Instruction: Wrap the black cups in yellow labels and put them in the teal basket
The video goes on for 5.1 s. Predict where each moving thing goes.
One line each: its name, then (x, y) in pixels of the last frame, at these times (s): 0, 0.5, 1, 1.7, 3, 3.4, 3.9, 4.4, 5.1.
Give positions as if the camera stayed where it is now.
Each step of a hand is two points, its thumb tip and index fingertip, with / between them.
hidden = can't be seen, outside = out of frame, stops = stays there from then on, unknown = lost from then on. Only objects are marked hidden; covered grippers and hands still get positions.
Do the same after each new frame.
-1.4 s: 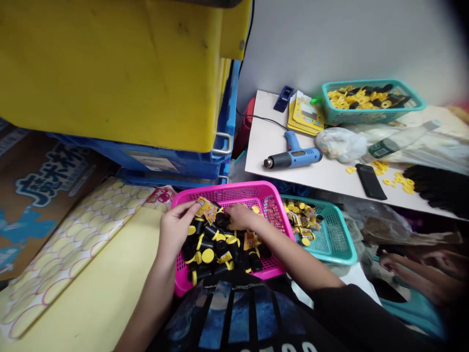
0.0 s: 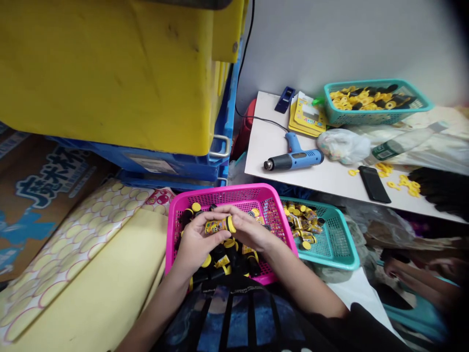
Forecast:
yellow printed label: (215, 226) (221, 230) (229, 229) (276, 219) hidden hidden hidden hidden hidden
black cup with yellow lid: (222, 225) (226, 230) (233, 229) (280, 219) hidden hidden hidden hidden hidden
yellow printed label: hidden hidden hidden hidden (224, 220) (237, 204) (230, 217) (223, 216) (226, 224)
left hand: (229, 231)/(223, 218) (236, 234)/(229, 222) (237, 238)/(235, 217) (259, 238)/(262, 217) (221, 220)/(212, 206) (227, 220)/(224, 221) (234, 219)/(221, 200) (221, 213)/(217, 209) (226, 223)/(224, 219)
right hand: (234, 217)/(219, 212) (235, 224)/(223, 219) (241, 240)/(238, 221) (286, 222)/(283, 212) (233, 230)/(229, 218) (236, 208)/(240, 208) (233, 211)/(233, 199) (250, 221)/(242, 219) (252, 223)/(245, 210)

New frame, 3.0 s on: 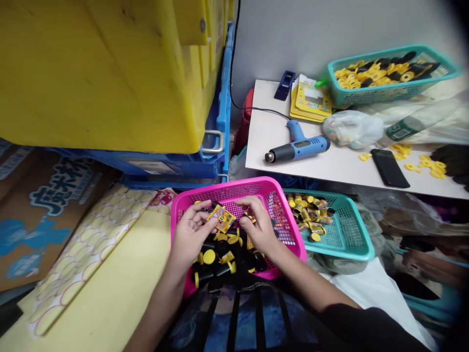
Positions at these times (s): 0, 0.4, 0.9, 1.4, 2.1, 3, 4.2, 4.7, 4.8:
pink plastic basket: (236, 232) (236, 232) (236, 232) (236, 232) (236, 232) (236, 232) hidden (219, 239) (218, 236)
yellow printed label: (221, 218) (233, 200) (226, 214) (221, 214) (224, 221) (227, 227) (302, 221) hidden hidden
black cup with yellow lid: hidden hidden hidden hidden (243, 212) (233, 226) (302, 221) hidden hidden
left hand: (218, 218)/(210, 204) (223, 218)/(221, 219) (230, 216)/(218, 198) (218, 211)/(215, 207) (223, 221)/(223, 217) (239, 234)/(235, 218) unknown
right hand: (230, 227)/(227, 215) (233, 205)/(238, 205) (228, 208)/(229, 196) (251, 216)/(243, 215) (249, 219)/(242, 206) (245, 214)/(225, 213) (289, 218)/(290, 208) (245, 241)/(247, 239) (243, 241)/(245, 242)

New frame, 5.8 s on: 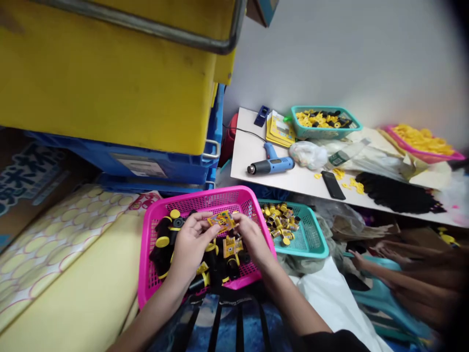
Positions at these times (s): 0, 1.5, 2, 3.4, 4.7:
yellow printed label: (222, 222) (226, 214) (232, 212) (266, 200) hidden
black cup with yellow lid: hidden (245, 205) (237, 209) (269, 201) hidden
left hand: (221, 227)/(213, 219) (226, 211)/(221, 212) (235, 213)/(228, 209) (237, 216)/(236, 197) (222, 217)/(221, 217)
right hand: (236, 220)/(226, 221) (251, 204)/(247, 201) (238, 216)/(237, 207) (268, 208)/(269, 198) (235, 224)/(231, 224)

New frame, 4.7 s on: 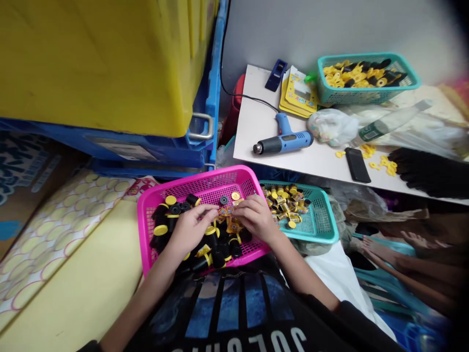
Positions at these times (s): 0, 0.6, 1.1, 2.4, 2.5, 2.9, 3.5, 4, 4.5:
yellow printed label: (226, 211) (226, 203) (209, 195) (224, 202) (227, 204) (236, 211) (232, 218) (290, 187) hidden
black cup with yellow lid: hidden hidden hidden (238, 199) (235, 203) (242, 210) (237, 217) (292, 188) hidden
left hand: (218, 211)/(219, 209) (224, 213)/(217, 215) (204, 193)/(198, 186) (232, 203)/(224, 195) (237, 209)/(229, 197) (248, 217)/(243, 203) (246, 221)/(239, 211) (233, 204)/(230, 184) (204, 208)/(205, 203)
right hand: (234, 216)/(230, 216) (228, 198)/(233, 204) (218, 178)/(215, 177) (240, 207)/(239, 194) (243, 208)/(240, 197) (256, 200)/(237, 203) (255, 210)/(231, 207) (289, 197)/(294, 186) (222, 210)/(228, 212)

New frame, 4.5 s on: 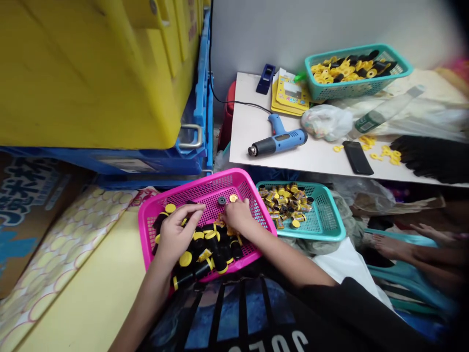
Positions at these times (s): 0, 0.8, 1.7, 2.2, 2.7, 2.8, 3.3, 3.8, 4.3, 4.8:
yellow printed label: hidden (214, 204) (200, 211) (210, 208) (216, 212) (218, 212) (243, 214) hidden hidden hidden
black cup with yellow lid: hidden hidden (226, 197) (224, 204) (224, 210) (225, 210) (247, 213) hidden hidden hidden
yellow printed label: hidden hidden hidden hidden hidden hidden hidden hidden (229, 220) (221, 204)
left hand: (200, 213)/(202, 209) (215, 205)/(207, 199) (194, 210)/(194, 208) (208, 207)/(210, 204) (228, 215)/(222, 203) (232, 217)/(227, 205) (245, 220)/(231, 188) (219, 206)/(218, 198) (219, 213)/(217, 203) (225, 213)/(216, 199)
right hand: (221, 214)/(228, 215) (223, 193)/(223, 191) (226, 193)/(225, 189) (225, 207)/(225, 197) (235, 199)/(215, 198) (236, 203)/(217, 202) (256, 224)/(254, 207) (232, 217)/(232, 219) (237, 216)/(231, 221) (225, 204)/(227, 211)

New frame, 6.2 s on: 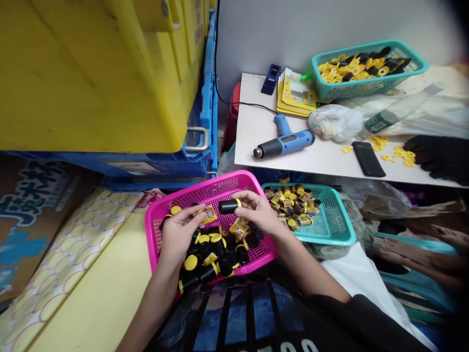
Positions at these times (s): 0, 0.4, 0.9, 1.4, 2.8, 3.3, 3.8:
yellow printed label: (208, 215) (209, 215) (213, 220) (228, 243) (221, 231) (227, 220) hidden
black cup with yellow lid: (229, 206) (225, 211) (222, 217) (236, 244) (225, 229) (230, 219) hidden
left hand: (208, 211)/(203, 205) (205, 214)/(204, 207) (221, 226)/(219, 212) (231, 254)/(242, 255) (235, 233)/(229, 218) (226, 227)/(230, 204) (209, 215)/(212, 205)
right hand: (234, 213)/(232, 200) (230, 214)/(227, 203) (229, 233)/(229, 203) (253, 243)/(241, 231) (232, 227)/(219, 217) (231, 229)/(228, 214) (236, 223)/(234, 225)

